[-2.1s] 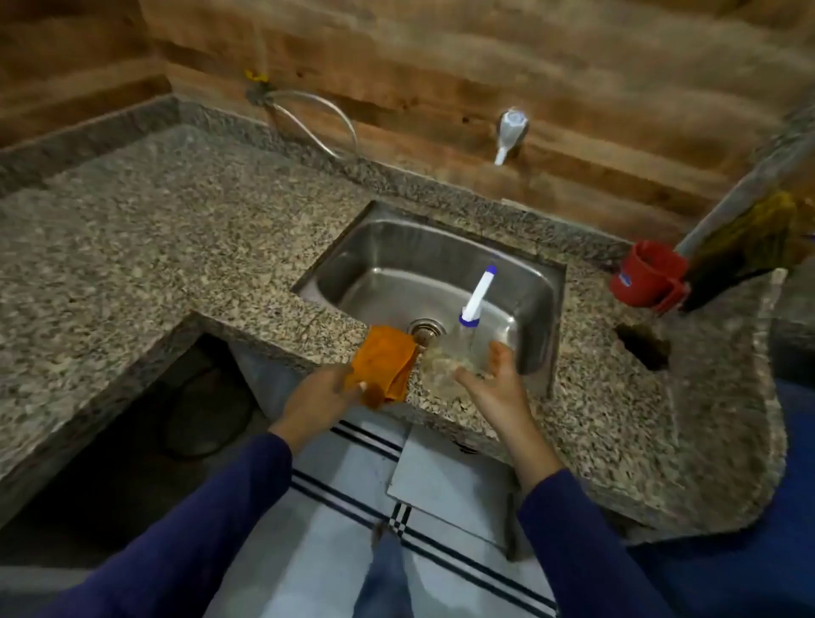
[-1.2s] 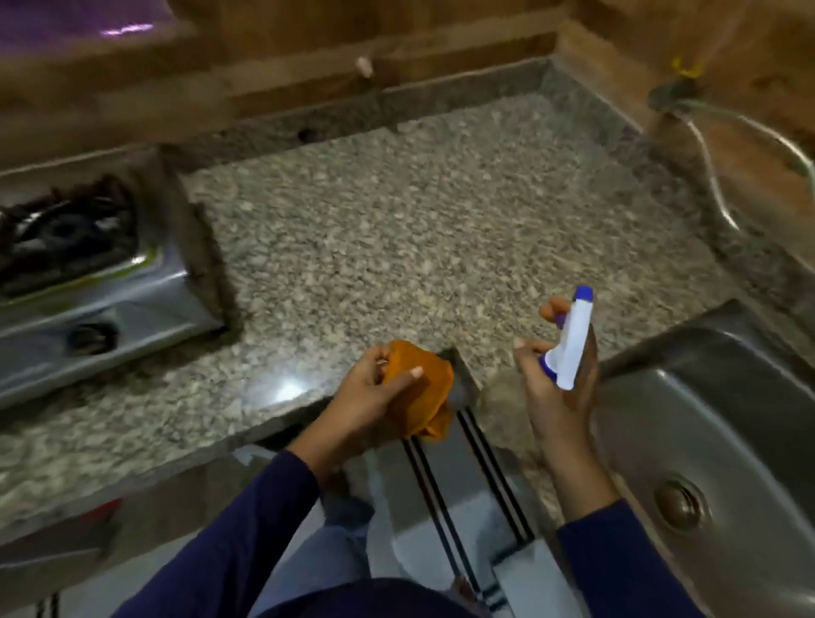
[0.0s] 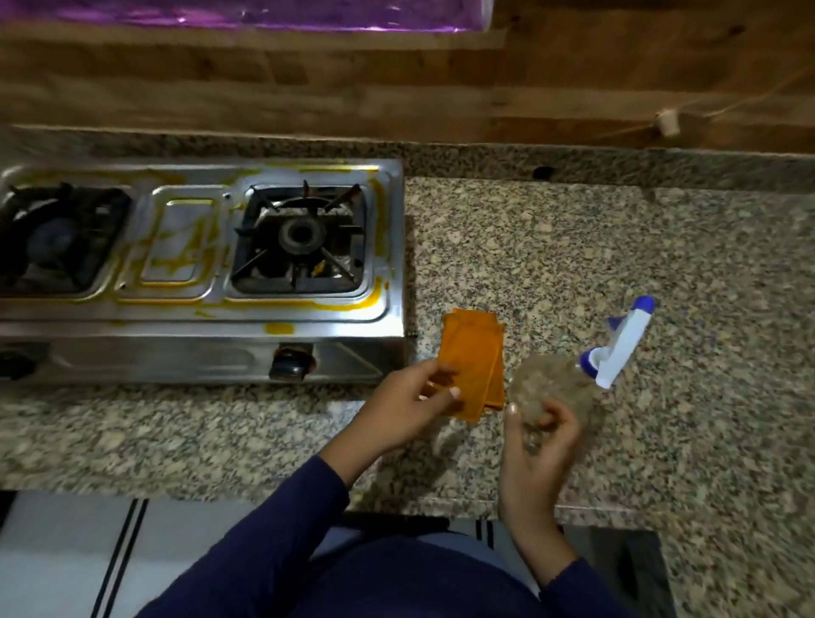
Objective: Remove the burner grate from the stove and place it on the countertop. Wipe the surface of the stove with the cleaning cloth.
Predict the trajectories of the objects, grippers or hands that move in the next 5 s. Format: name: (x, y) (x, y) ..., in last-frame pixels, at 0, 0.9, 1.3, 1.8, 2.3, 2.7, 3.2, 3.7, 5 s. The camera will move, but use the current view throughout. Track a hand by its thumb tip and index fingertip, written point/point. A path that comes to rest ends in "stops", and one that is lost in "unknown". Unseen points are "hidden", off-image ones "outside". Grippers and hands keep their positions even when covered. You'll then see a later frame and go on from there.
orange cleaning cloth: (472, 362) (374, 354) (374, 354) (374, 354) hidden hidden hidden hidden (439, 324)
black square burner grate: (301, 238) (309, 235) (269, 217) (95, 218) outside outside outside outside hidden
black square burner grate: (53, 240) outside outside outside outside outside outside outside hidden
left hand: (459, 387)/(460, 369) (13, 254)/(24, 276) (63, 253)/(38, 278) outside outside outside outside outside (244, 399)/(264, 364)
right hand: (515, 408)/(545, 395) (342, 257)/(344, 251) (284, 244)/(302, 243) (107, 236)/(118, 232) outside outside outside outside (469, 319)/(455, 326)

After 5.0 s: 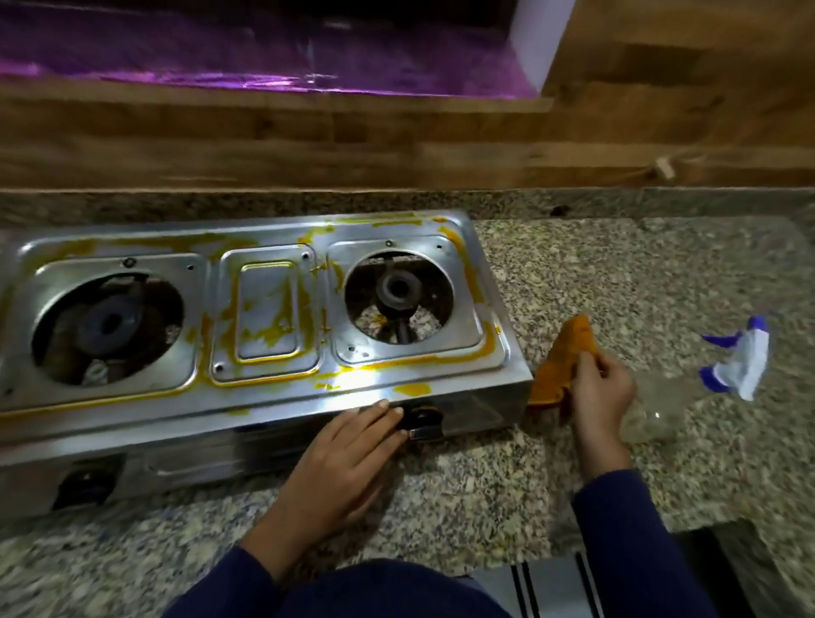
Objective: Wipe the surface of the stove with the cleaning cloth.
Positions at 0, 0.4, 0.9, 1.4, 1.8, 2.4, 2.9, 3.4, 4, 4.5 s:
orange cleaning cloth: (563, 363) (481, 314) (340, 363) (458, 353) (456, 258) (309, 232) (285, 365) (221, 244) (140, 370) outside
left hand: (379, 471)/(400, 429) (376, 463)/(391, 426) (310, 431)/(314, 389) (390, 384)/(398, 363) (409, 410)/(419, 380) (407, 412)/(418, 382) (168, 482)/(161, 433) (143, 475)/(150, 432) (81, 483)/(106, 448) outside
right hand: (584, 354)/(572, 362) (480, 335)/(482, 304) (306, 400)/(301, 342) (438, 361)/(452, 321) (445, 255)/(459, 226) (295, 243)/(293, 206) (277, 383)/(278, 338) (223, 241)/(252, 210) (188, 385)/(165, 348) outside

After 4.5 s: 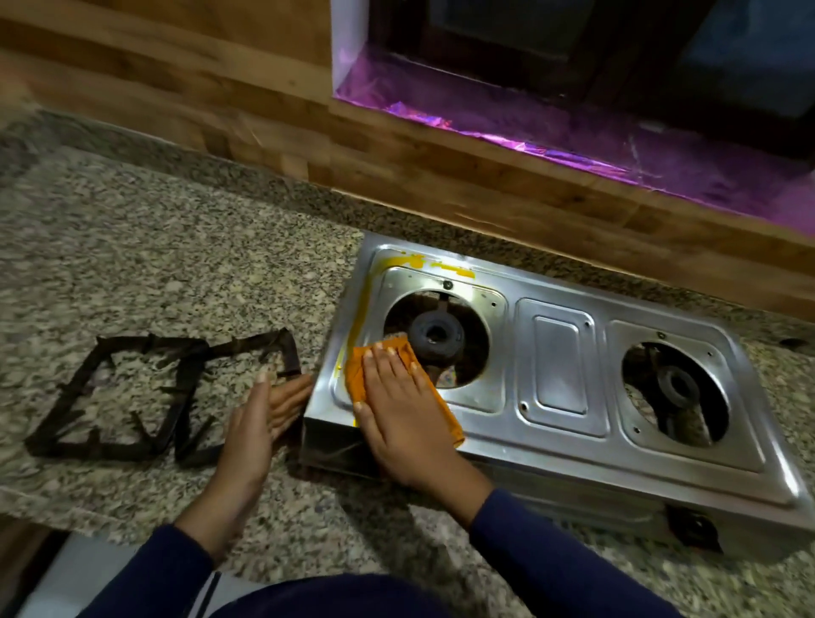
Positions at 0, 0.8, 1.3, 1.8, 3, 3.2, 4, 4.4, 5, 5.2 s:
orange cleaning cloth: (397, 385) (353, 242) (421, 375) (514, 281) (449, 400) (433, 401) (427, 253) (364, 362) (628, 389) (614, 442)
left hand: (266, 367)/(311, 375) (229, 334)/(293, 334) (336, 282)/(363, 279) (375, 313)/(370, 288) (343, 338)/(353, 299) (336, 338)/(345, 295) (332, 339)/(332, 293) (309, 325)/(317, 300) (389, 361)/(368, 325) (381, 350)/(369, 323)
right hand: (360, 400)/(369, 350) (361, 251)/(381, 226) (416, 418)/(407, 378) (504, 297)/(532, 276) (417, 428)/(398, 377) (406, 429)/(388, 377) (411, 275)/(427, 244) (350, 388)/(344, 344) (535, 355)/(544, 322) (490, 408)/(493, 367)

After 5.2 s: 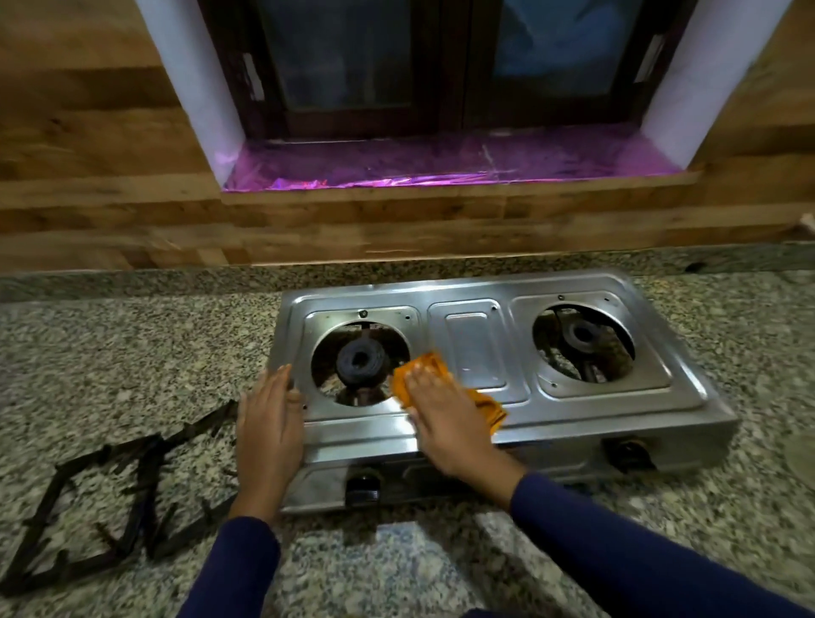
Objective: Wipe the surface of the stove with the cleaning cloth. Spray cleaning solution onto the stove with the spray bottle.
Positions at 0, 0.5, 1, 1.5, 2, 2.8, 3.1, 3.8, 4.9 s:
orange cleaning cloth: (441, 391) (540, 408) (708, 368) (747, 482) stops
clear spray bottle with white and blue nozzle: hidden outside outside outside outside outside outside (768, 543) (659, 546)
left hand: (292, 386)/(288, 368) (522, 367)/(503, 348) (699, 441)/(653, 402) (692, 454)/(662, 410) (693, 458)/(663, 411) (695, 462)/(662, 412) (695, 463)/(663, 412) (682, 467)/(655, 413) (536, 494)/(509, 435)
right hand: (411, 407)/(410, 371) (524, 436)/(498, 410) (725, 387)/(710, 362) outside outside (771, 465)/(778, 468) (776, 470)/(790, 467) (721, 472)/(734, 471) (593, 469)/(602, 480)

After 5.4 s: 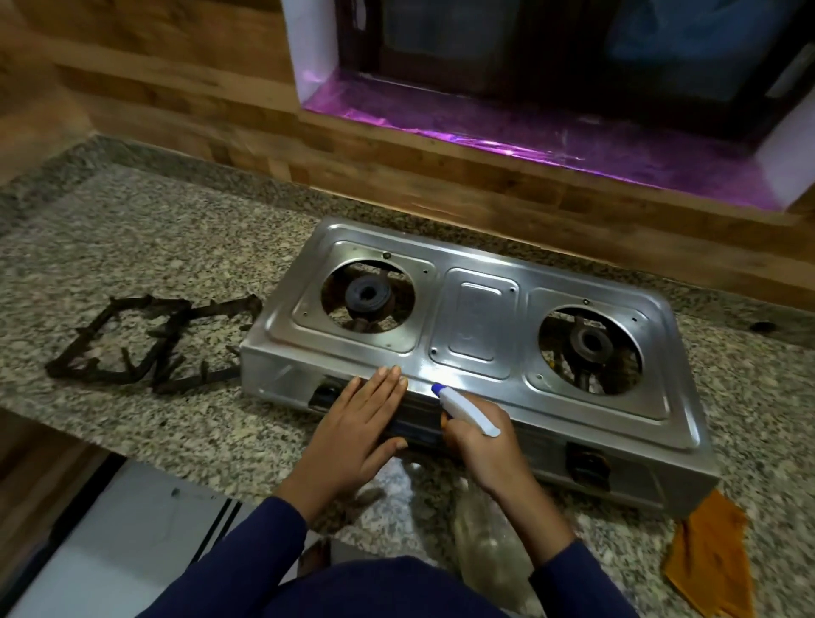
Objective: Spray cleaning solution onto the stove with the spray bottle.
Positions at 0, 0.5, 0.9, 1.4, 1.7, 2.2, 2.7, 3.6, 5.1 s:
clear spray bottle with white and blue nozzle: (486, 503) (413, 476) (376, 459) (365, 435) (384, 429) (470, 465) (540, 502) (704, 617) outside
left hand: (405, 432)/(401, 378) (343, 413)/(336, 361) (300, 403)/(291, 355) (298, 388)/(289, 342) (316, 382)/(304, 334) (406, 407)/(402, 354) (457, 417)/(454, 366) (609, 484)/(603, 421) (707, 507)/(698, 439)
right hand: (445, 424)/(447, 430) (370, 407)/(375, 412) (331, 391)/(339, 398) (345, 362)/(351, 367) (374, 348)/(374, 354) (488, 373)/(486, 377) (558, 417)/(553, 416) (739, 512)/(742, 511) outside

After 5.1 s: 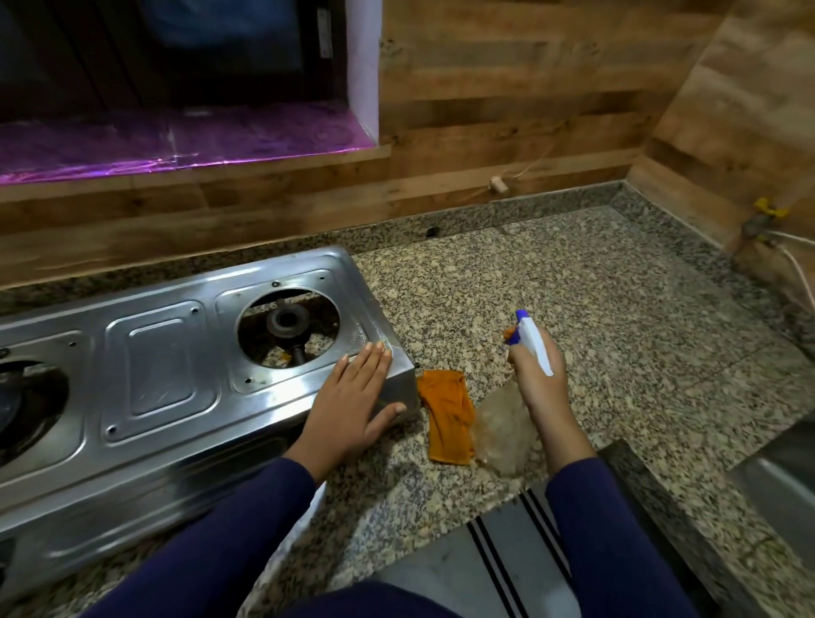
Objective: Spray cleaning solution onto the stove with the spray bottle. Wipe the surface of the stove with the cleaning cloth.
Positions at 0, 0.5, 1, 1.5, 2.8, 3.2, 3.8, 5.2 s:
orange cleaning cloth: (447, 415) (447, 415) (446, 400) (368, 363) (328, 273) (226, 288) (190, 406) outside
clear spray bottle with white and blue nozzle: (513, 401) (528, 388) (529, 391) (529, 391) (529, 391) (529, 391) (529, 391) hidden
left hand: (402, 399)/(387, 350) (401, 399)/(387, 350) (358, 418)/(341, 368) (288, 404)/(261, 369) (251, 399)/(234, 375) (251, 403)/(233, 379) (77, 458)/(41, 428) outside
right hand: (510, 347)/(509, 337) (514, 358)/(543, 337) (429, 418)/(443, 388) (366, 349)/(371, 319) (321, 266)/(335, 244) (208, 287)/(221, 255) (178, 437)/(190, 385) outside

